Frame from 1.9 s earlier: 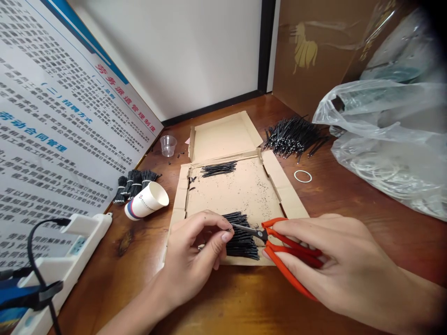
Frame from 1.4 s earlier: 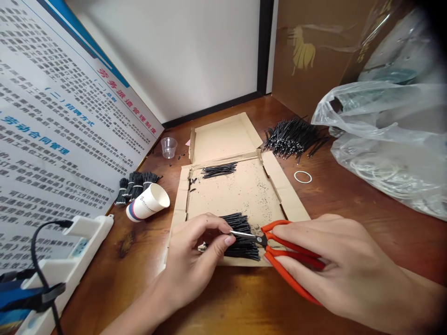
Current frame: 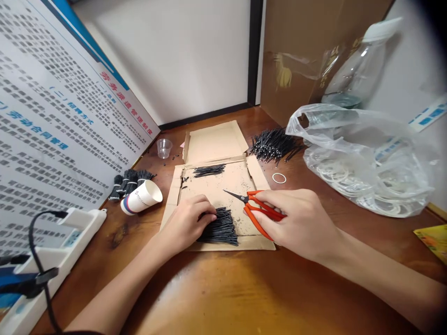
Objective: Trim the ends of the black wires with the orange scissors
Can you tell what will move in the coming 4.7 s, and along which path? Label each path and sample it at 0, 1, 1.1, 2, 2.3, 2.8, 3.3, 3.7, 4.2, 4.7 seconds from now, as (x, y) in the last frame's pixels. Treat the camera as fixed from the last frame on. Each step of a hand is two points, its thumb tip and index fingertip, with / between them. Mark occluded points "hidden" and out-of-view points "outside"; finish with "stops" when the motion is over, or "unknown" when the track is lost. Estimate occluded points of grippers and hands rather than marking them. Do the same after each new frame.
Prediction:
orange-handled scissors: (251, 204) (251, 220) (250, 221) (248, 225) (250, 225) (248, 226) (248, 226) (247, 226) (249, 223) (249, 222)
right hand: (254, 205)/(256, 211) (252, 221)/(247, 222) (253, 221)/(250, 226) (250, 223)/(247, 227) (253, 225)/(248, 226) (252, 226)/(245, 227) (253, 227)/(248, 230) (251, 225)/(246, 228) (253, 223)/(248, 226) (251, 220)/(252, 230)

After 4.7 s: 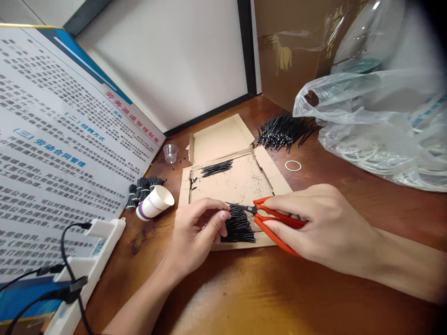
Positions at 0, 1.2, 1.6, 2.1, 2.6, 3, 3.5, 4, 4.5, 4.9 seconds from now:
orange-handled scissors: (263, 216) (267, 186) (267, 191) (268, 192) (267, 204) (264, 210) (263, 212) (264, 212) (266, 203) (267, 190)
short black wire: hidden hidden hidden (224, 209) (226, 200) (223, 201) (225, 203) (225, 202) (223, 199) (224, 167)
left hand: (227, 213)/(229, 216) (220, 182)/(221, 181) (222, 208)/(225, 213) (219, 206)/(224, 211) (223, 203)/(229, 204) (223, 205)/(227, 208) (225, 205)/(229, 210) (223, 205)/(229, 208) (222, 202)/(226, 206) (219, 171)/(223, 177)
right hand: (265, 214)/(268, 224) (266, 187)/(272, 193) (266, 191)/(272, 197) (269, 193)/(274, 197) (269, 205)/(268, 209) (266, 210)/(266, 214) (265, 213)/(263, 216) (267, 212)/(265, 216) (270, 201)/(277, 214) (267, 189)/(272, 196)

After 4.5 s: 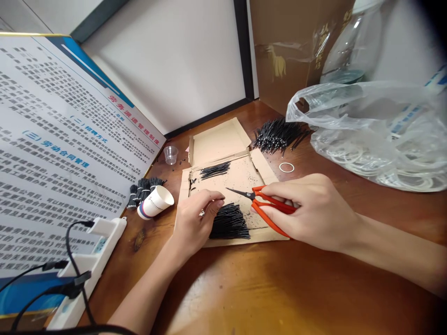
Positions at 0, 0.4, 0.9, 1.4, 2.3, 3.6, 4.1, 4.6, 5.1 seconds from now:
orange-handled scissors: (259, 201) (261, 189) (261, 190) (261, 192) (261, 192) (263, 199) (259, 207) stops
short black wire: (221, 198) (222, 168) hidden hidden hidden hidden hidden hidden hidden
short black wire: hidden hidden hidden hidden (225, 208) (221, 198) (221, 200) stops
left hand: (219, 200)/(223, 204) (217, 173)/(221, 178) (221, 205)/(224, 207) (226, 208)/(228, 208) (226, 208)/(229, 210) (223, 199)/(226, 199) (226, 200)/(226, 202) (228, 202)/(227, 206) (229, 204)/(225, 207)
right hand: (263, 199)/(269, 211) (261, 189)/(266, 195) (264, 190)/(266, 195) (267, 190)/(268, 196) (265, 191)/(268, 197) (265, 198)/(270, 205) (262, 206)/(265, 213) (260, 206)/(266, 217) (258, 209)/(261, 215)

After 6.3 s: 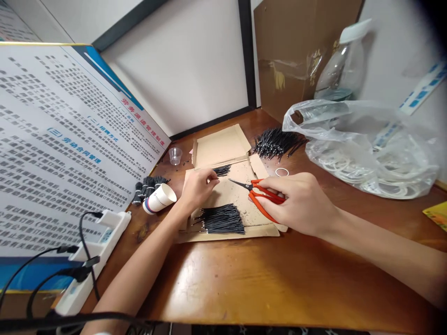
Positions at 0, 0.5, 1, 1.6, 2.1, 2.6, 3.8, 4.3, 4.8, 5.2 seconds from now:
orange-handled scissors: (256, 192) (256, 189) (257, 191) (256, 195) (254, 203) stops
short black wire: hidden hidden (221, 207) (221, 198) stops
left hand: (216, 182)/(217, 184) (216, 181)/(216, 183) (220, 207)/(222, 213) (219, 199)/(222, 202) (225, 199)/(226, 202) (225, 199)/(226, 205) (226, 199)/(230, 204) stops
right hand: (256, 193)/(260, 197) (259, 189)/(260, 193) (260, 191)/(264, 198) (259, 195)/(262, 201) (256, 203)/(255, 205) (254, 205)/(254, 208) (253, 206)/(254, 208) (255, 203)/(258, 210) stops

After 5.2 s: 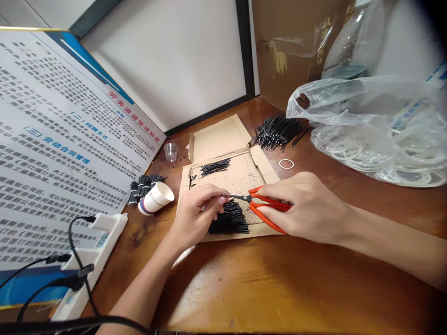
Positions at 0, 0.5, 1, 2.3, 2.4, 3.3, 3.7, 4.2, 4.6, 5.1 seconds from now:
orange-handled scissors: (257, 202) (257, 203) (257, 203) (257, 203) (257, 202) (258, 191) (258, 191) (257, 194) stops
short black wire: (222, 195) (223, 195) (222, 197) (222, 196) (223, 197) (213, 173) (208, 181) stops
left hand: (227, 196)/(232, 202) (228, 196)/(231, 202) (229, 198)/(229, 203) (229, 199)/(227, 203) (228, 200)/(228, 204) (215, 175)/(218, 176) (226, 208)/(228, 212) (227, 207)/(230, 208) (222, 202)/(224, 206) (224, 193)/(229, 195)
right hand: (258, 201)/(263, 210) (258, 203)/(261, 210) (258, 204)/(260, 209) (257, 202)/(260, 207) (259, 201)/(260, 207) (263, 191)/(261, 193) (263, 191)/(271, 199) (263, 194)/(261, 196) (262, 195)/(265, 199) (260, 197)/(266, 202)

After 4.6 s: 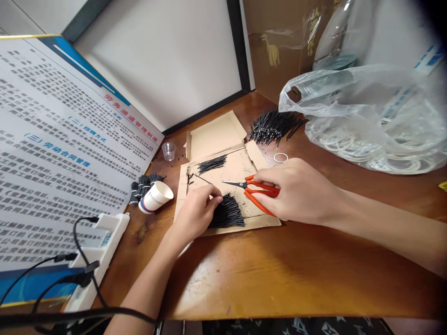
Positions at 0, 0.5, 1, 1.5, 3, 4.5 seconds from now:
left hand: (218, 198)/(221, 202) (219, 189)/(223, 191) (221, 191)/(224, 196) (221, 191)/(223, 196) (222, 193)/(220, 196) (223, 193)/(225, 194)
right hand: (256, 189)/(259, 193) (253, 191)/(259, 196) (251, 194)/(262, 202) (252, 194)/(254, 196) (253, 197)/(254, 199) (252, 194)/(258, 199)

